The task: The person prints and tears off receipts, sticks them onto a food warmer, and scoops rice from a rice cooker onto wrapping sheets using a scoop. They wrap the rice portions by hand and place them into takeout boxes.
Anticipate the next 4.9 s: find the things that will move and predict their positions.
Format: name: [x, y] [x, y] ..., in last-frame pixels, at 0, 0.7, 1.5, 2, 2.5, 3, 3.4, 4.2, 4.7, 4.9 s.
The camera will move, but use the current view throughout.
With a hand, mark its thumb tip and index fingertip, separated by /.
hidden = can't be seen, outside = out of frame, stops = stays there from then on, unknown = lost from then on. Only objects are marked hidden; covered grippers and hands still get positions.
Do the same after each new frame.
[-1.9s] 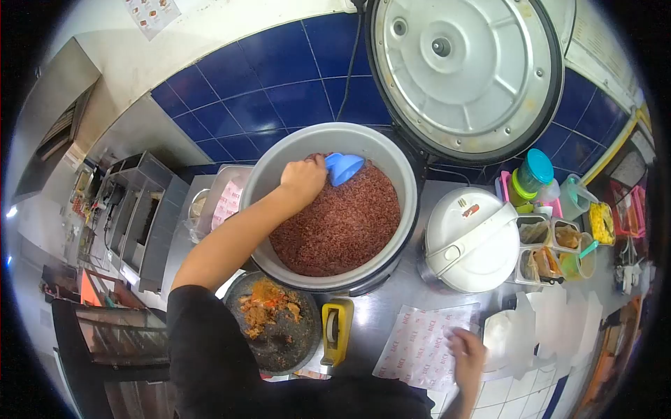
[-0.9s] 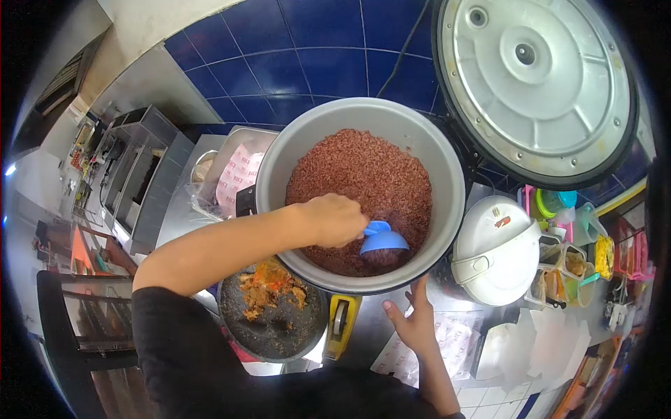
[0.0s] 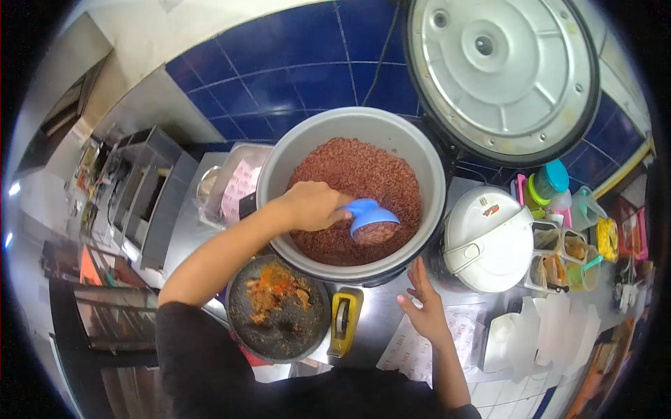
blue rice scoop: [369, 219] [366, 253] [325, 218] [401, 331] [404, 332] [423, 340] [423, 341] [343, 179] [385, 191] [385, 191]
printed wrapping sheet with red rice portion: [425, 344] [425, 344] [425, 344] [438, 349] [442, 352] [443, 353] [446, 353] [438, 359] [438, 354] [438, 345]
left hand: [348, 218]/[345, 207] [342, 244]/[335, 238] [305, 241]/[302, 253] [400, 353]/[402, 357] [404, 358]/[404, 352] [422, 376]/[424, 359] [415, 374]/[427, 360] [408, 335]/[401, 314] [402, 371]/[405, 362] [407, 350]/[405, 343]
right hand: [396, 300]/[423, 256] [385, 307]/[407, 265] [443, 356]/[458, 357] [448, 368]/[470, 363] [454, 366]/[469, 360] [455, 366]/[466, 356] [465, 373]/[466, 360] [437, 385]/[435, 381] [450, 380]/[451, 376] [458, 357]/[464, 350]

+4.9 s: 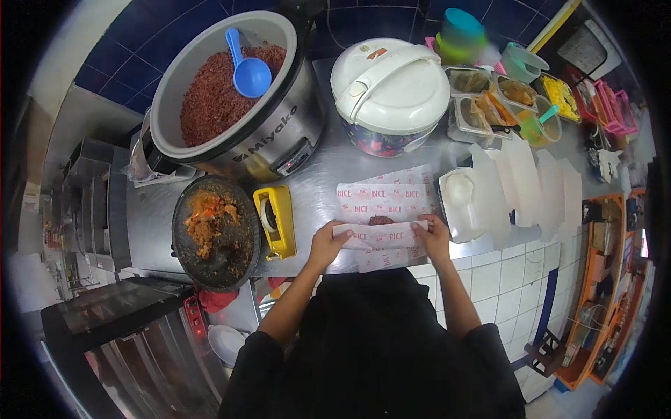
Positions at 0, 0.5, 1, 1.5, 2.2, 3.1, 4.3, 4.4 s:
printed wrapping sheet with red rice portion: [382, 217] [381, 218] [381, 230] [381, 230] [382, 219] [386, 223] [385, 231] [384, 231]
left hand: [351, 233]/[347, 226] [357, 229]/[350, 219] [358, 234]/[346, 226] [308, 205]/[301, 190] [360, 226]/[357, 215] [378, 203]/[378, 196] [362, 245]/[367, 237] [356, 245]/[361, 237]
right hand: [415, 229]/[419, 220] [377, 262]/[375, 247] [389, 273]/[385, 269] [389, 273]/[387, 270] [383, 266]/[380, 251] [373, 263]/[375, 239] [410, 247]/[407, 238] [410, 249]/[407, 239]

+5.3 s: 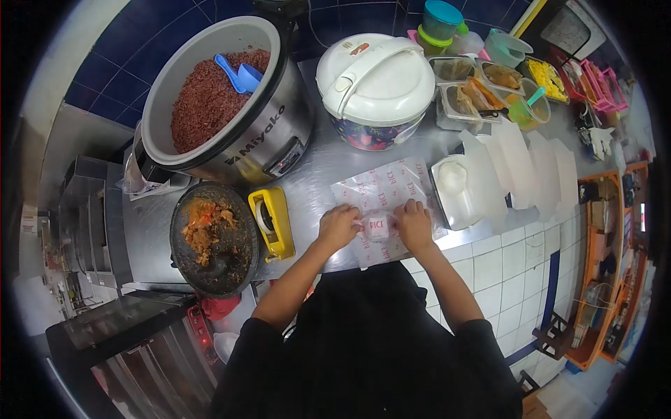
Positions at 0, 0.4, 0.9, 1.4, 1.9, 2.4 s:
printed wrapping sheet with red rice portion: [377, 224] [376, 226] [383, 216] [429, 251] [590, 188] hidden
left hand: [360, 228]/[356, 219] [360, 236]/[362, 224] [364, 219]/[364, 211] [416, 263]/[422, 255] [520, 208]/[516, 189] [454, 191]/[450, 176]
right hand: [399, 221]/[399, 213] [395, 239]/[394, 219] [397, 221]/[388, 215] [456, 230]/[426, 231] [594, 188]/[590, 184] [539, 164]/[541, 162]

